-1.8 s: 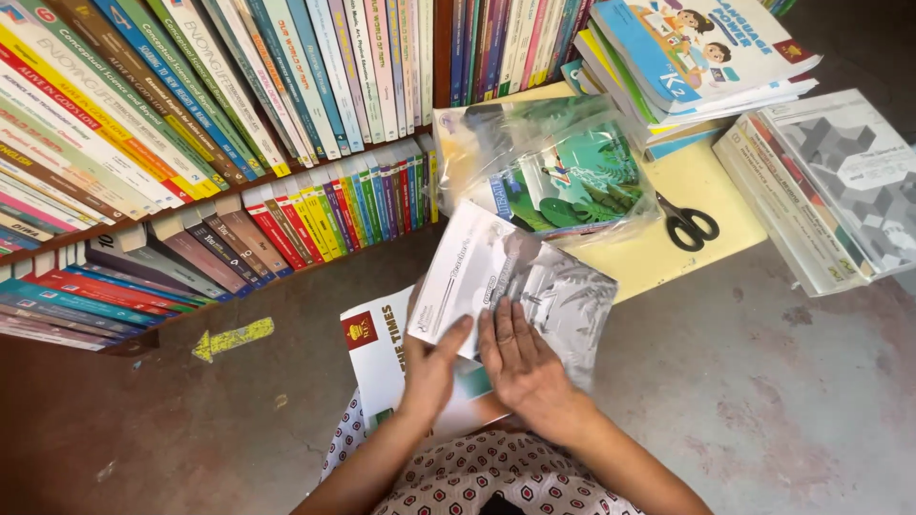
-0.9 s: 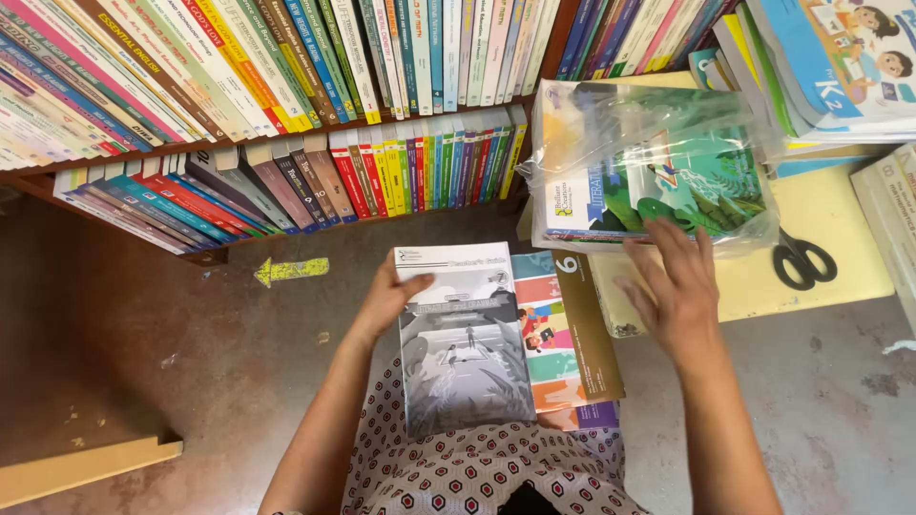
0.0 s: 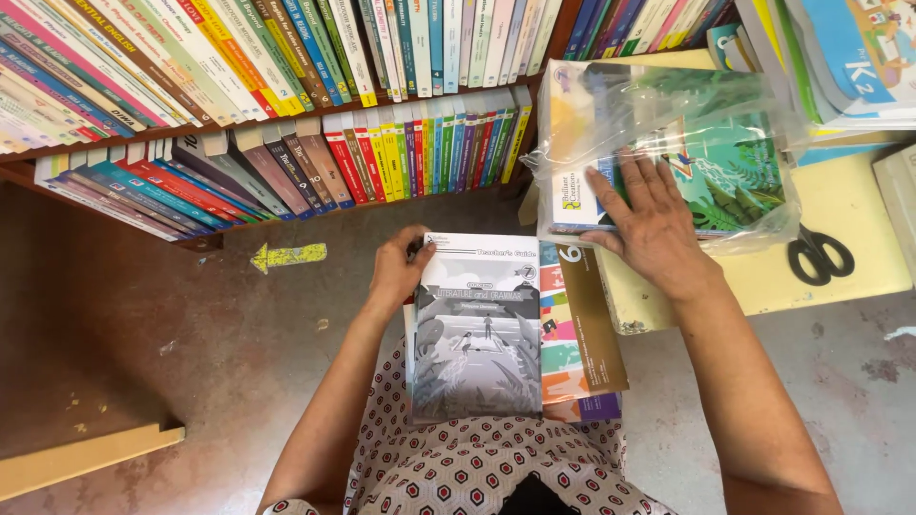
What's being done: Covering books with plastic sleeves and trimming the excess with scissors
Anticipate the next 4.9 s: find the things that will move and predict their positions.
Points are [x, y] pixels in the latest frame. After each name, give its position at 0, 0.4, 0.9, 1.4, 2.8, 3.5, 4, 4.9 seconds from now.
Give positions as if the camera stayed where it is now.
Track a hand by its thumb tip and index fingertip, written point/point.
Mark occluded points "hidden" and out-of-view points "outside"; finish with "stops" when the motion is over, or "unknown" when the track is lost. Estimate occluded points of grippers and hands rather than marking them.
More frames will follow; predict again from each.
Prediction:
grey teacher's guide booklet: [477, 326] [509, 329] stops
green books with blue title banner: [666, 154] [650, 165] [659, 155] [658, 152] [679, 185] [680, 184] [693, 183] [721, 186]
clear plastic wrap: [655, 129] [645, 135] [655, 126] [653, 124] [677, 155] [669, 146] [674, 151] [638, 152]
left hand: [432, 251]/[429, 235] [489, 239]/[497, 208] [550, 252]/[578, 228] [552, 260]/[547, 261] [542, 249]/[543, 259] [525, 167]/[526, 163] [550, 222]/[548, 156] [498, 178]/[519, 151]
right hand: [581, 234]/[589, 170] [627, 225]/[632, 179] [591, 243]/[601, 172] [569, 231]/[576, 168] [598, 287]/[584, 270] [612, 261]/[590, 237] [602, 241]/[599, 218] [601, 267]/[597, 242]

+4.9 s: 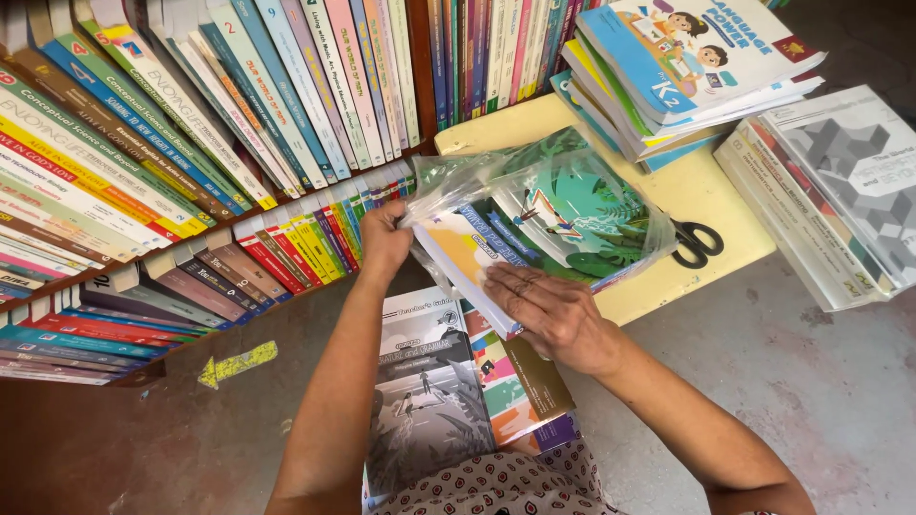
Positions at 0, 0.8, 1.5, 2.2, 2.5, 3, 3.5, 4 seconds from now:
green books with blue title banner: [541, 226] [529, 207] [518, 223] [493, 258] [435, 296] [442, 330] [448, 338] [746, 31]
left hand: [408, 237]/[419, 207] [423, 255]/[422, 217] [406, 219]/[411, 214] [425, 278]/[441, 268] [377, 379]/[417, 342] [374, 390]/[375, 358] [327, 342]/[333, 270] [435, 218]/[441, 202]
right hand: [496, 307]/[485, 286] [527, 289]/[495, 277] [500, 311]/[474, 303] [463, 367]/[466, 353] [423, 443]/[425, 427] [461, 456]/[424, 384] [571, 400]/[577, 335] [744, 132]/[788, 115]

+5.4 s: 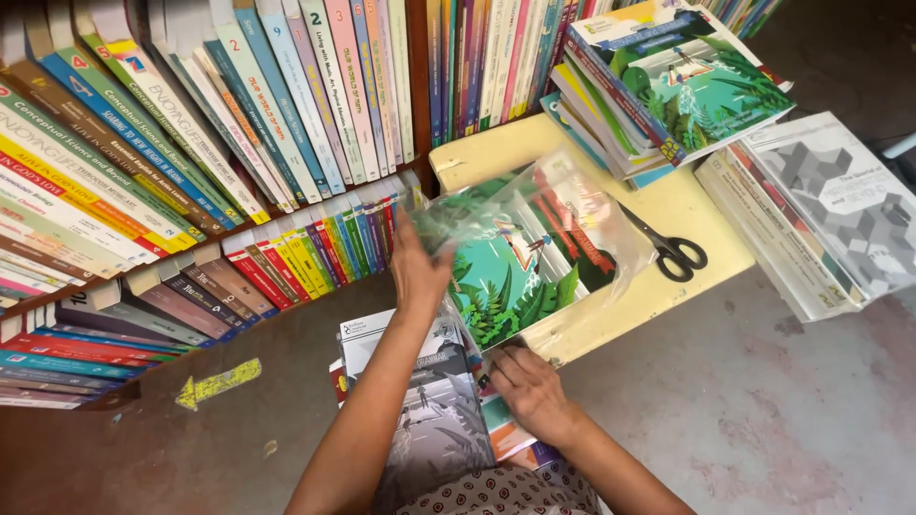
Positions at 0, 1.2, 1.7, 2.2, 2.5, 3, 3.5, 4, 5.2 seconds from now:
green books with red title banner: [527, 260] [510, 284] [523, 299] [603, 353] [601, 344] [710, 372] [660, 359] [763, 162] [722, 90]
clear plastic wrap: [518, 222] [508, 241] [524, 238] [566, 263] [543, 262] [513, 211] [417, 136] [383, 219] [594, 304]
left hand: [448, 248]/[404, 210] [398, 255]/[399, 256] [400, 261]/[409, 261] [494, 331]/[486, 307] [501, 335]/[494, 320] [376, 228]/[349, 214] [285, 187]/[256, 188] [255, 271]/[219, 267] [614, 389]/[632, 322]
right hand: [494, 379]/[492, 369] [565, 375]/[538, 365] [591, 384]/[581, 367] [743, 447]/[655, 394] [639, 417]/[643, 398] [756, 468]/[747, 429] [773, 462]/[768, 421] [838, 258]/[846, 229] [572, 385]/[647, 295]

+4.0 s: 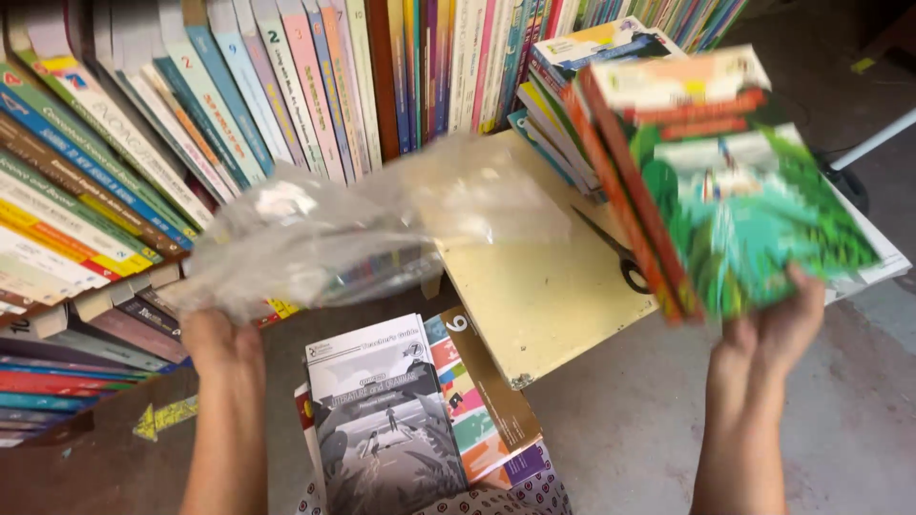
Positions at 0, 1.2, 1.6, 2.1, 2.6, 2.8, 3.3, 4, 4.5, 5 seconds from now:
grey teacher's guide booklet: [384, 418] [384, 418] [384, 418] [384, 418] [388, 423] [392, 419] [398, 402] [387, 352] [505, 205] [496, 187]
green books with red title banner: [723, 179] [683, 104] stops
clear plastic wrap: [358, 236] [554, 313] [729, 363] hidden hidden hidden hidden hidden hidden hidden
left hand: [225, 292]/[186, 287] [589, 405]/[605, 337] [503, 323]/[507, 298] [435, 318]/[438, 303] [336, 386]/[308, 359] [340, 410]/[311, 382] [358, 412]/[328, 387] [345, 423]/[283, 373] [451, 262]/[442, 236] [483, 244]/[450, 215]
right hand: [797, 269]/[804, 241] [549, 401]/[619, 309] [722, 390]/[750, 413] [534, 317]/[562, 306] [540, 341]/[551, 326] [567, 350]/[575, 337] [478, 446]/[488, 382] [451, 394]/[456, 320] [588, 253]/[641, 204] [648, 285]/[676, 255]

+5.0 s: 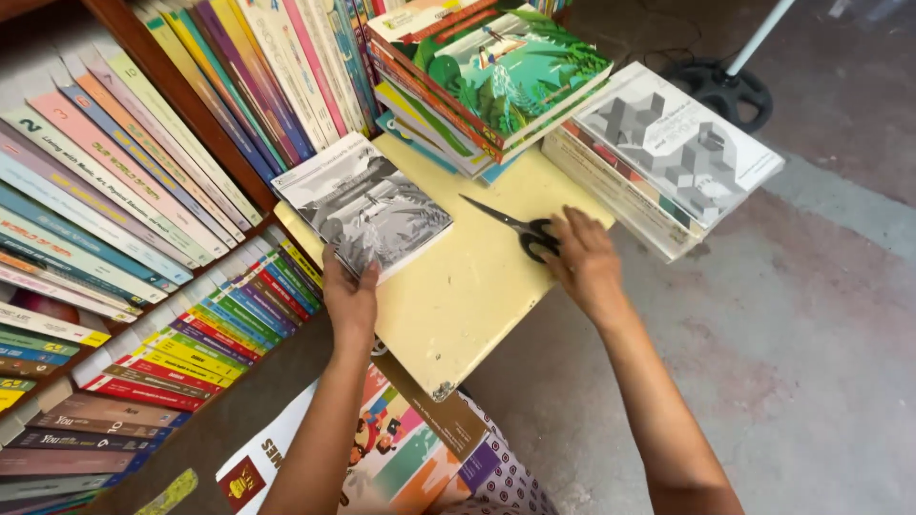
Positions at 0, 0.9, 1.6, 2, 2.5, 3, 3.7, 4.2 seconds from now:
black-handled scissors: [521, 227] [565, 223] [565, 223] [572, 220] [482, 234] [362, 206] stops
wrapped bundle of grey mathematics books: [667, 154] [667, 154] [650, 161] [661, 163] [661, 163] [661, 163] [649, 217] [597, 261]
left hand: [375, 268]/[334, 249] [431, 319]/[422, 298] [463, 315]/[454, 300] [469, 320]/[462, 305] [439, 316]/[440, 301] [419, 330]/[417, 316] [547, 350]/[551, 353] [551, 335]/[549, 340]
right hand: [546, 256]/[560, 220] [679, 202]/[732, 190] [681, 213]/[684, 224] [584, 267]/[564, 249] [518, 221]/[511, 212] [547, 197]/[566, 167] [763, 274]/[716, 268] [639, 339]/[653, 308]

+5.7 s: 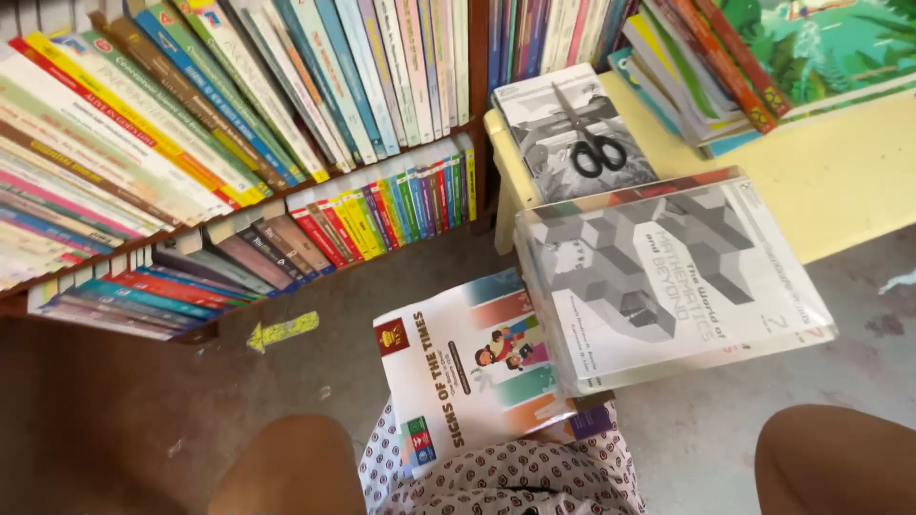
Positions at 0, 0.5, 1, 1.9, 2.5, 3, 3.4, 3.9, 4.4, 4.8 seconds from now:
black-handled scissors: [585, 137] [585, 137] [585, 137] [562, 141] [560, 141] [740, 145] [738, 412] [752, 405] [755, 340] [686, 458]
wrapped bundle of grey mathematics books: [670, 279] [670, 279] [670, 279] [626, 268] [637, 285] [632, 279] [655, 268] [642, 263] [658, 276] [675, 260]

